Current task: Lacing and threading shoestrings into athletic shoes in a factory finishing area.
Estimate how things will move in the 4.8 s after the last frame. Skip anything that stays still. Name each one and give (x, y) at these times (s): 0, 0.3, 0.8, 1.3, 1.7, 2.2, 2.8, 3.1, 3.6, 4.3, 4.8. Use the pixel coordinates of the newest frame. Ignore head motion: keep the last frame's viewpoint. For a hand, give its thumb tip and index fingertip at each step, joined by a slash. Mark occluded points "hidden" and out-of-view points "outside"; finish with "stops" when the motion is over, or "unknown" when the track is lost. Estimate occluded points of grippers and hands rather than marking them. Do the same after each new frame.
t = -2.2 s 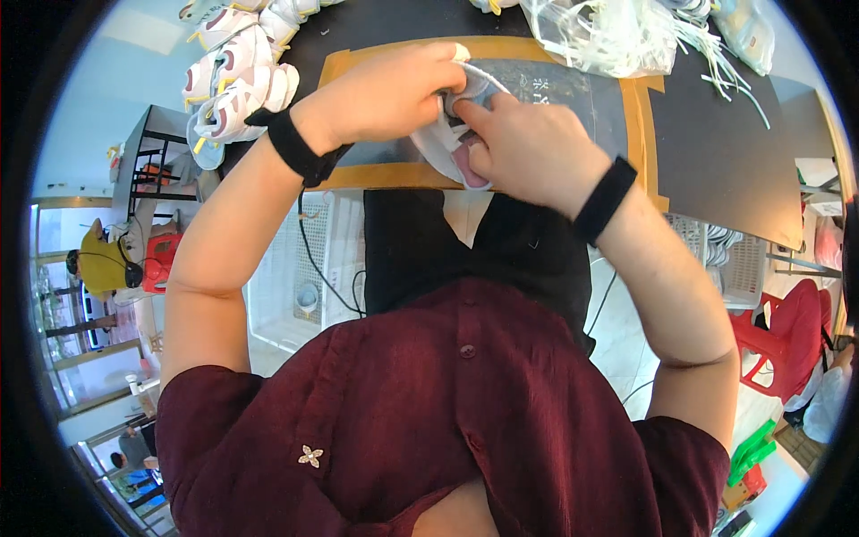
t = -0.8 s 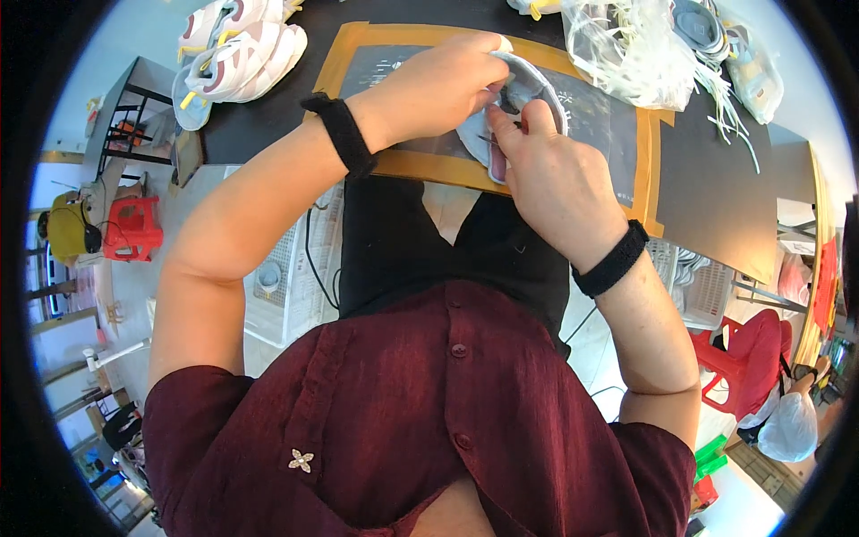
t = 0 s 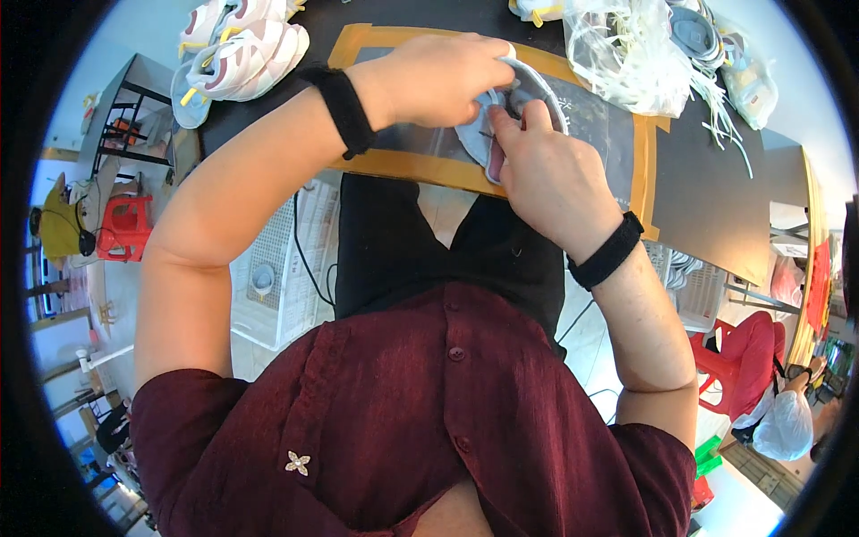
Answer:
left hand: (476, 95)/(488, 88) (480, 93)/(490, 85) (488, 91)/(498, 81) (489, 86)/(500, 79) (491, 86)/(499, 82) (486, 77)/(485, 74) (485, 86)/(482, 77) (486, 84)/(489, 75) (490, 77)/(499, 73) (490, 79)/(486, 76) (482, 74)/(486, 72)
right hand: (515, 158)/(501, 113) (514, 157)/(502, 114) (517, 150)/(505, 113) (510, 147)/(507, 126) (513, 150)/(498, 115) (511, 146)/(496, 110) (503, 141)/(502, 117) (512, 150)/(503, 105) (512, 144)/(505, 111) (502, 138)/(507, 120) (509, 139)/(500, 106)

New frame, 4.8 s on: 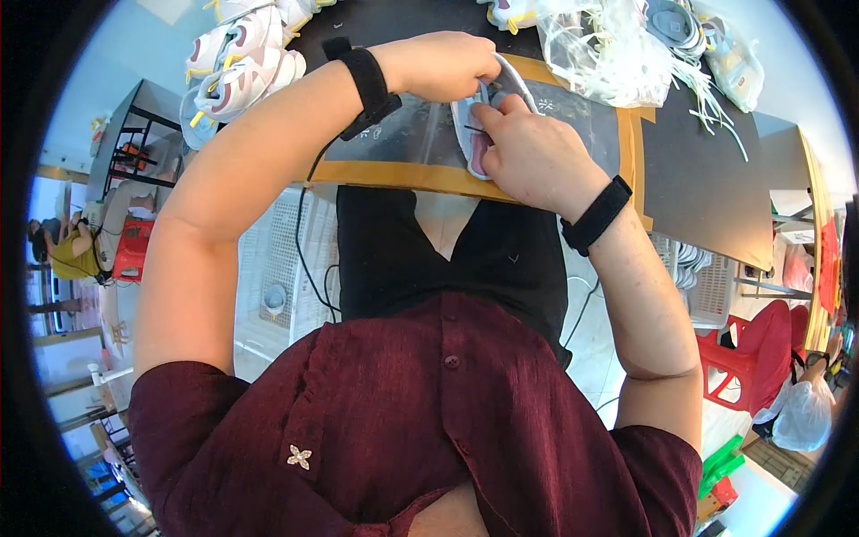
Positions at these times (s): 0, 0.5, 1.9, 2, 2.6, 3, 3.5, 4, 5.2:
white and mauve shoe upper: (491, 107) (493, 108) (489, 114) (489, 113) (489, 110) (487, 108) (490, 109) (489, 112) (493, 152)
green-handled lacing needle: (475, 129) (475, 129) (479, 122) (479, 122) (480, 122) (484, 118) (481, 120) (483, 124) (572, 187)
left hand: (468, 85)/(471, 83) (467, 91)/(466, 86) (468, 85)/(476, 85) (467, 85)/(476, 86) (471, 81)/(480, 78) (472, 78)/(485, 75) (471, 85)/(476, 80) (460, 90)/(464, 89) (422, 121)/(456, 124)
right hand: (495, 143)/(486, 113) (490, 143)/(492, 123) (494, 142)/(483, 109) (494, 141)/(484, 109) (496, 142)/(489, 105) (488, 135)/(486, 100) (490, 142)/(488, 101) (490, 147)/(482, 106) (533, 189)/(523, 159)

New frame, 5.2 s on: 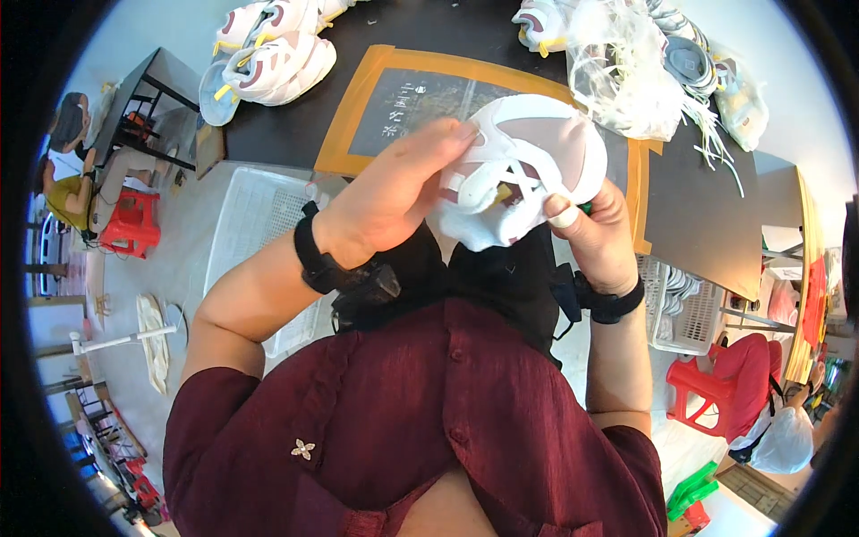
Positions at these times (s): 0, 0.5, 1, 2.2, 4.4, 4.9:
white and mauve shoe upper: (517, 168) (509, 215) (509, 183) (273, 58) (245, 77) (245, 77)
green-handled lacing needle: (585, 208) hidden hidden (507, 169) hidden hidden
left hand: (456, 131)/(484, 138) (479, 154)/(495, 163) (498, 234)/(499, 152) (279, 68)/(274, 52) unknown
right hand: (550, 206)/(542, 178) (542, 248)/(510, 184) (522, 200)/(504, 167) (496, 180)/(483, 178) unknown

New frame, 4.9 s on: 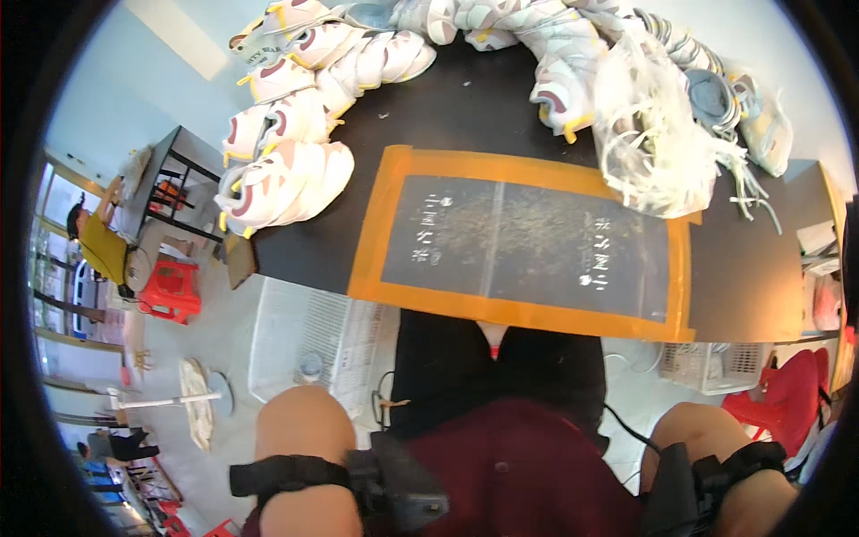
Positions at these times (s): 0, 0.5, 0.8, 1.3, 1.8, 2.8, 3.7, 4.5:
clear plastic bag of laces: (654, 137) (654, 137) (654, 137) (699, 185) (676, 187) (797, 285) (788, 354) (807, 325)
bunch of loose white laces: (742, 181) (742, 181) (742, 181) (742, 181) (742, 181) (742, 181) (731, 195) (724, 231)

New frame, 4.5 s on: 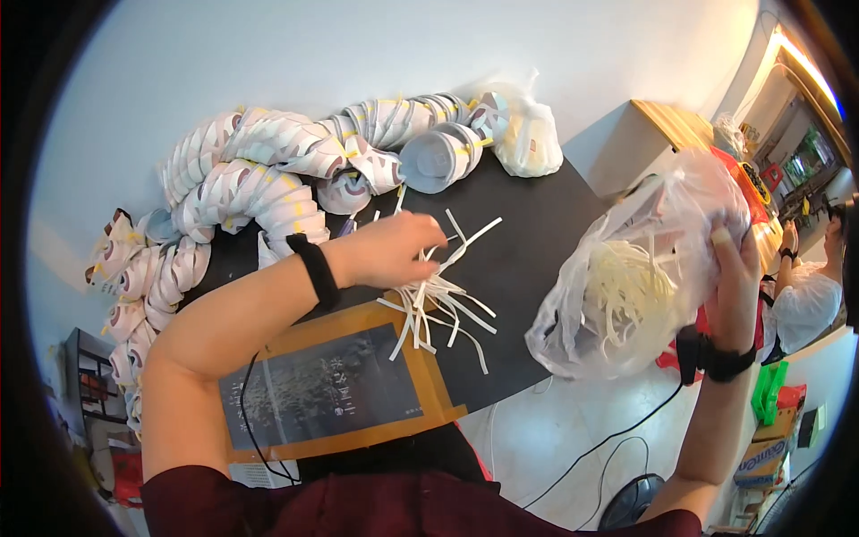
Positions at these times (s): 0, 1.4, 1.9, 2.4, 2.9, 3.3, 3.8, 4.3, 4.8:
white and mauve shoe upper: (275, 251) (286, 263) (259, 278) (277, 399) (291, 447) (281, 417) (283, 425) (290, 409) (287, 408)
green-handled lacing needle: hidden hidden hidden hidden (333, 409) (305, 411) (293, 403) (404, 334) (393, 335)
clear plastic bag of laces: (638, 275) (535, 188) stops
bunch of loose white laces: (429, 282) (398, 288) stops
left hand: (432, 270)/(441, 247) (316, 291)/(273, 237) (261, 305)/(264, 256) (288, 433)/(269, 400) (284, 463)/(260, 397) (301, 443)/(270, 407) (277, 429)/(287, 406) (278, 406)/(295, 393) (289, 417)/(302, 404)
right hand: (717, 225)/(712, 205) (427, 403)/(426, 380) (411, 389)/(412, 367) (323, 406)/(326, 382) (310, 427)/(299, 403) (303, 416)/(281, 357) (304, 405)/(276, 362) (415, 339)/(407, 332) (409, 335)/(401, 326)

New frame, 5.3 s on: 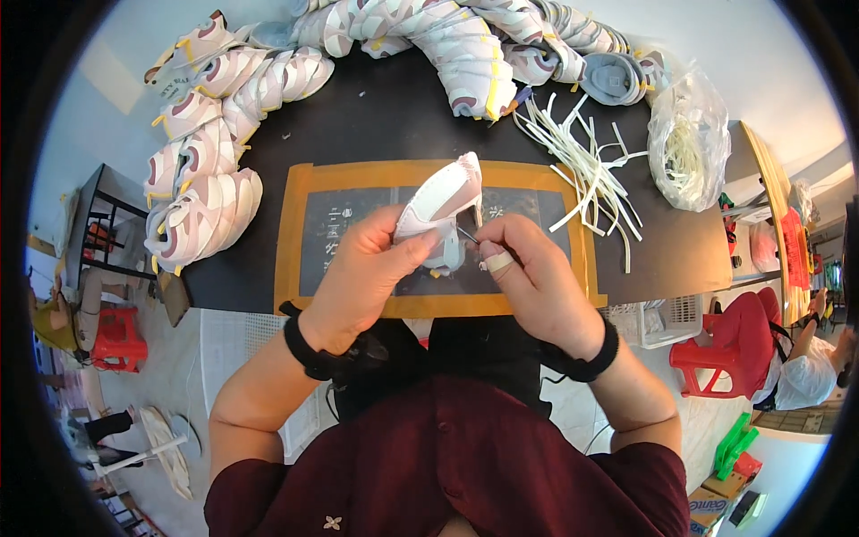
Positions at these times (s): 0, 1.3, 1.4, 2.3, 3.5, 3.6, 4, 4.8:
white and mauve shoe upper: (440, 212) (404, 202) (388, 194) (414, 251) (438, 275) (429, 270) (381, 228) (422, 210)
green-handled lacing needle: (471, 238) (481, 293) (495, 293) (456, 256) hidden hidden (570, 209) (537, 204)
left hand: (430, 238)/(442, 217) (399, 245)/(397, 221) (367, 219)/(365, 194) (393, 261)/(393, 247) (419, 304)/(420, 293) (400, 287)/(403, 278) (334, 216)/(345, 207) (419, 225)/(430, 215)
right hand: (486, 257)/(484, 252) (506, 299)/(507, 293) (517, 292)/(516, 290) (488, 277)/(465, 250) (487, 295)/(485, 278) (483, 298)/(477, 281) (574, 227)/(572, 214) (515, 213)/(514, 205)

